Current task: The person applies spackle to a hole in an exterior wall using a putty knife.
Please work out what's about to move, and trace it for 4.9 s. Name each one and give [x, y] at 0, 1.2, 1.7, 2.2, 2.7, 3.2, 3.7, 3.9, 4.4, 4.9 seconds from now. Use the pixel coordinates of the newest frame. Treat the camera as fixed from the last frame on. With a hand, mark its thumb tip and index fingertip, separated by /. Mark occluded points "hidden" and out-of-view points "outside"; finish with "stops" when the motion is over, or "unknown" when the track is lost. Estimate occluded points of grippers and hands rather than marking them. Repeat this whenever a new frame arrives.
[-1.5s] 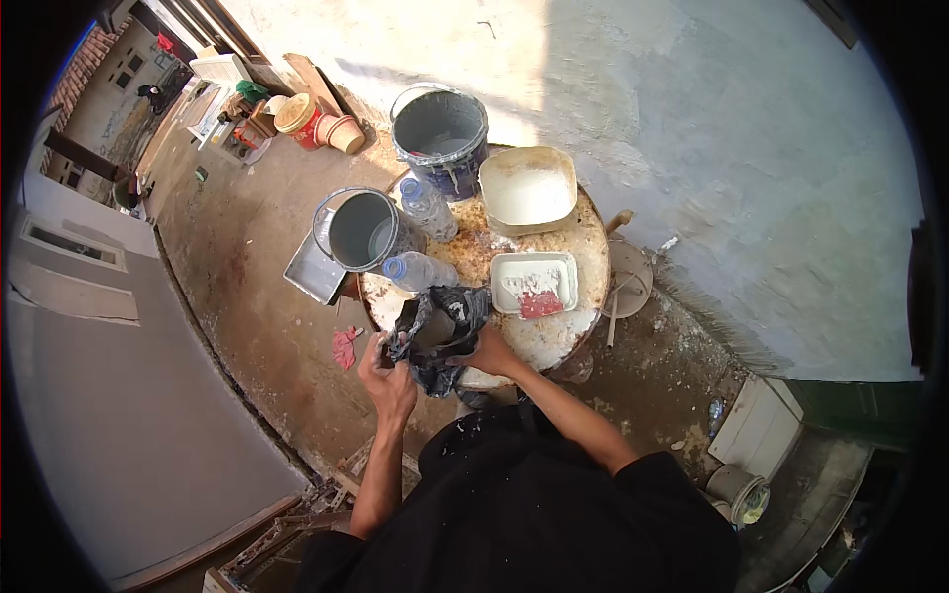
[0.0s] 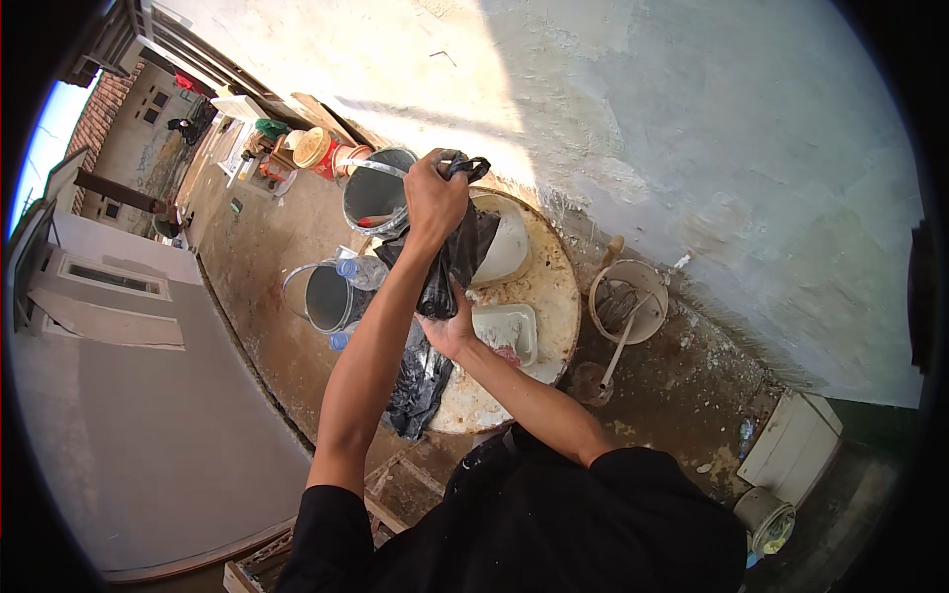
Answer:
left hand: [454, 173]/[448, 174] [458, 167]/[457, 156] [454, 172]/[453, 160] [447, 171]/[446, 160] [428, 175]/[424, 172] [407, 187]/[407, 173] [420, 188]/[419, 176] [430, 184]/[428, 175] [430, 177]/[428, 163] [408, 177]/[407, 167]
right hand: [449, 278]/[428, 269] [453, 262]/[432, 252] [453, 264]/[433, 255] [452, 264]/[439, 257] [456, 273]/[438, 266] [451, 280]/[428, 277] [441, 269]/[426, 263] [443, 258]/[428, 252] [452, 249]/[440, 239] [454, 277]/[428, 273]

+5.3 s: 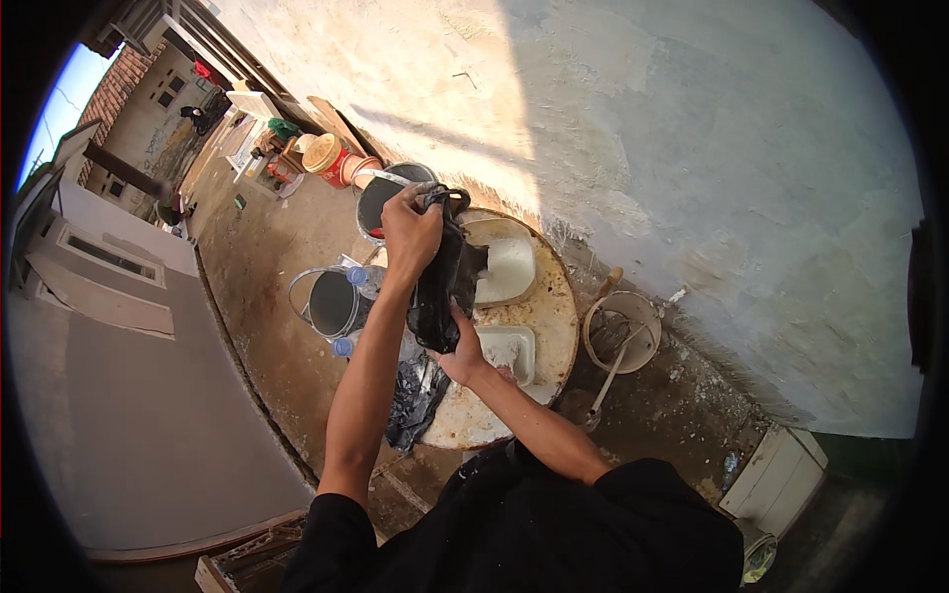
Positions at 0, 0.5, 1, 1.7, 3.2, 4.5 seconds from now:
black plastic bag: [443, 274] [444, 256] [456, 260] [474, 244] [463, 228] [461, 221]
left hand: [432, 200]/[432, 188] [441, 191]/[434, 185] [466, 204]/[440, 207] [483, 198]/[456, 207] [466, 169]/[441, 175] [464, 156]/[436, 162]
right hand: [452, 299]/[430, 297] [460, 264]/[445, 259] [460, 262]/[445, 254] [465, 273]/[440, 268] [461, 256]/[441, 259] [462, 247]/[428, 249]

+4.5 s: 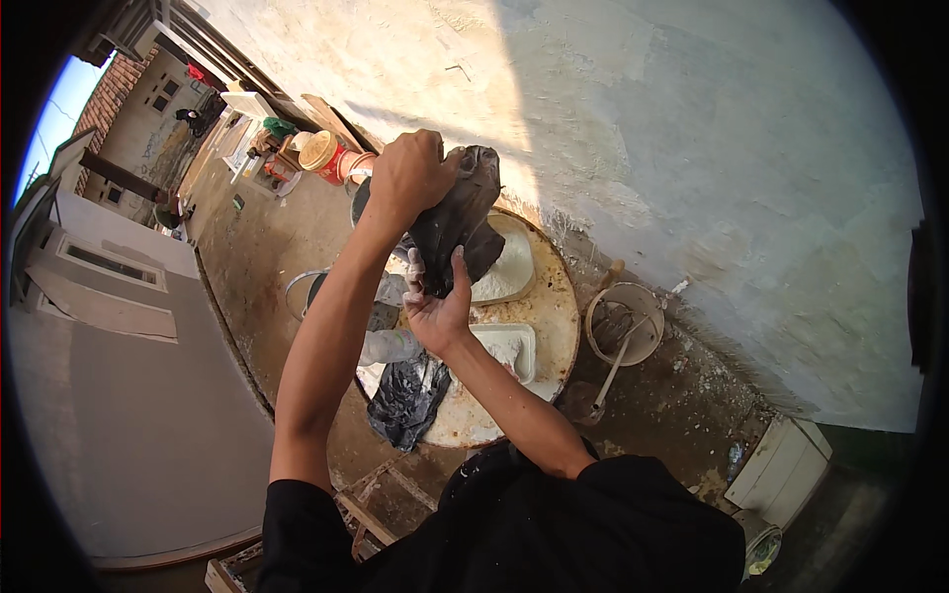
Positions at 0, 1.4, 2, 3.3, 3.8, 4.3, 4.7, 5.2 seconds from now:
black plastic bag: [457, 219] [448, 224] [448, 219] [433, 229] [429, 229] [426, 240] [422, 253] [433, 310]
left hand: [458, 152]/[430, 159] [431, 186]/[422, 164] [428, 184]/[420, 162] [407, 210]/[397, 187] [400, 217]/[390, 194] unknown
right hand: [459, 246]/[424, 249] [453, 274]/[443, 275] [471, 267]/[458, 270] [468, 265]/[461, 272] [471, 263]/[463, 266] [468, 274]/[461, 276] [463, 278]/[459, 279] [475, 302]/[469, 300]

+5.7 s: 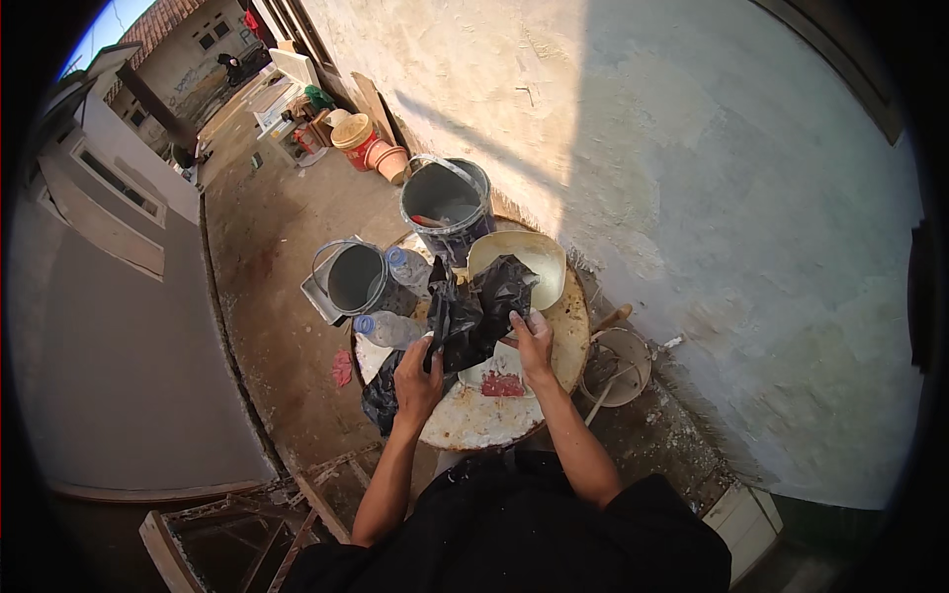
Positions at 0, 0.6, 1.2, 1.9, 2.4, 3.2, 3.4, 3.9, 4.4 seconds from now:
black plastic bag: [474, 311] [482, 301] [477, 265] [489, 245] [482, 274] [384, 399] [358, 397] [376, 359] [374, 354]
left hand: [437, 353]/[428, 340] [442, 327]/[444, 308] [431, 280]/[436, 257] [449, 238]/[468, 217] [446, 323]/[437, 305] [365, 438]/[358, 431] [339, 419]/[333, 405] [358, 356]/[345, 334] [348, 369]/[337, 361]
right hand: [513, 313]/[509, 307] [527, 269]/[515, 259] [547, 259]/[543, 251] [548, 271]/[539, 264] [562, 251]/[554, 235] [468, 398]/[469, 388] [461, 367]/[467, 347] [441, 355]/[461, 313] [577, 312]/[589, 308]

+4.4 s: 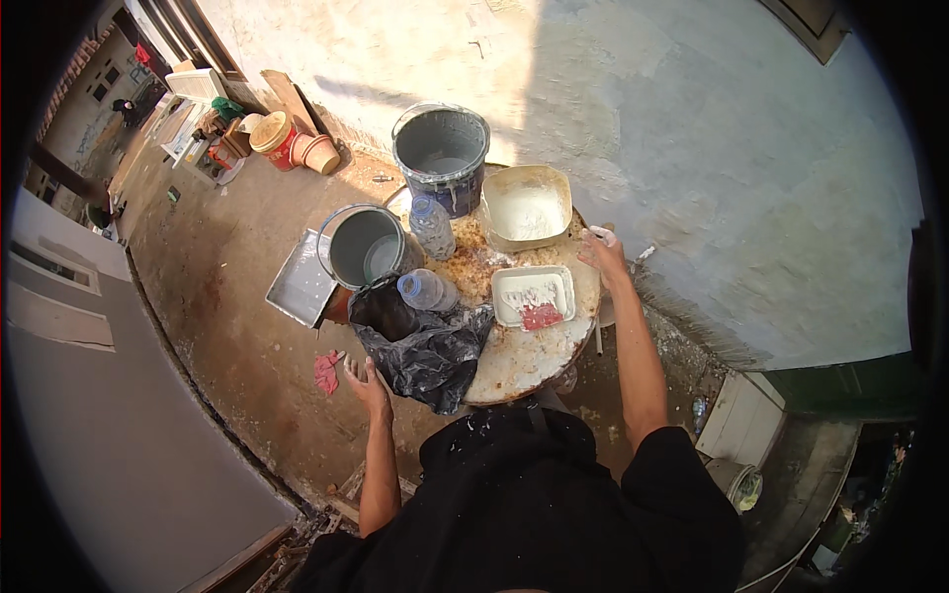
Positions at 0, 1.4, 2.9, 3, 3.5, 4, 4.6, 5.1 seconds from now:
cream plastic tub: [526, 206] [573, 226] [553, 244] stops
left hand: [368, 358]/[349, 355] [498, 384]/[500, 389] [527, 332]/[531, 337] stops
right hand: [583, 234]/[587, 230] [611, 215]/[606, 185] [571, 255]/[567, 206] [571, 253]/[568, 205] [570, 252]/[568, 204] [571, 251]/[573, 198] stops

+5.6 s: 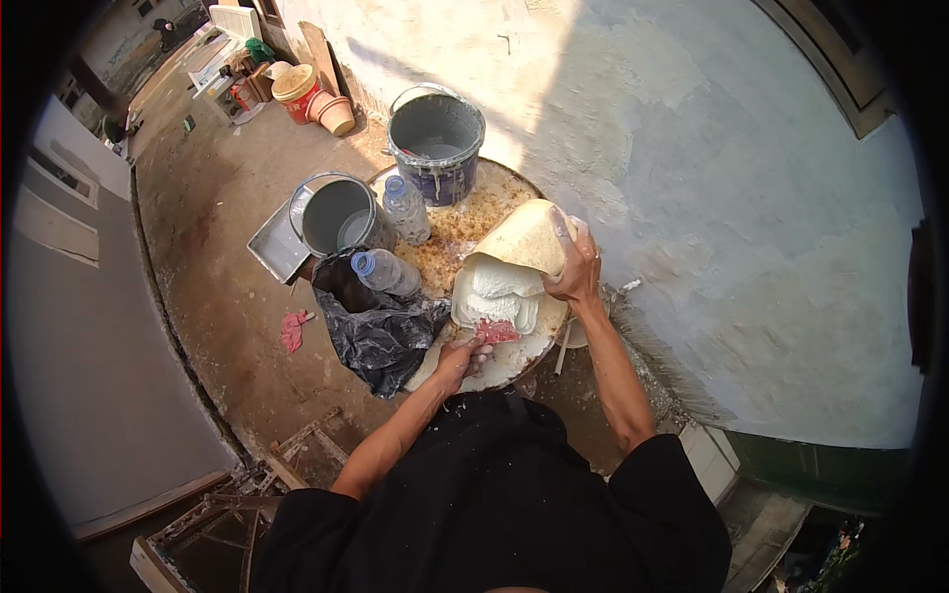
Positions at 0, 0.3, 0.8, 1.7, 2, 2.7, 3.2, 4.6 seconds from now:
cream plastic tub: [520, 246] [522, 246] [521, 245] [522, 248] [524, 243] [541, 219] stops
clear plastic water bottle: [385, 273] [385, 273] [385, 273] [385, 273] [385, 273] [385, 273] [385, 273] [449, 244]
left hand: [483, 337]/[485, 344] [482, 335]/[486, 345] [482, 335]/[486, 344] [483, 337]/[489, 348] [484, 337]/[489, 347] [456, 363]/[460, 367] [459, 358]/[462, 360] [468, 338]/[471, 336]
right hand: [539, 265]/[558, 213] [539, 267]/[558, 215] [539, 263]/[555, 214] [536, 269]/[547, 220] [538, 268]/[549, 220] [588, 220]/[581, 215] [578, 229]/[570, 234] [436, 265]/[451, 225]

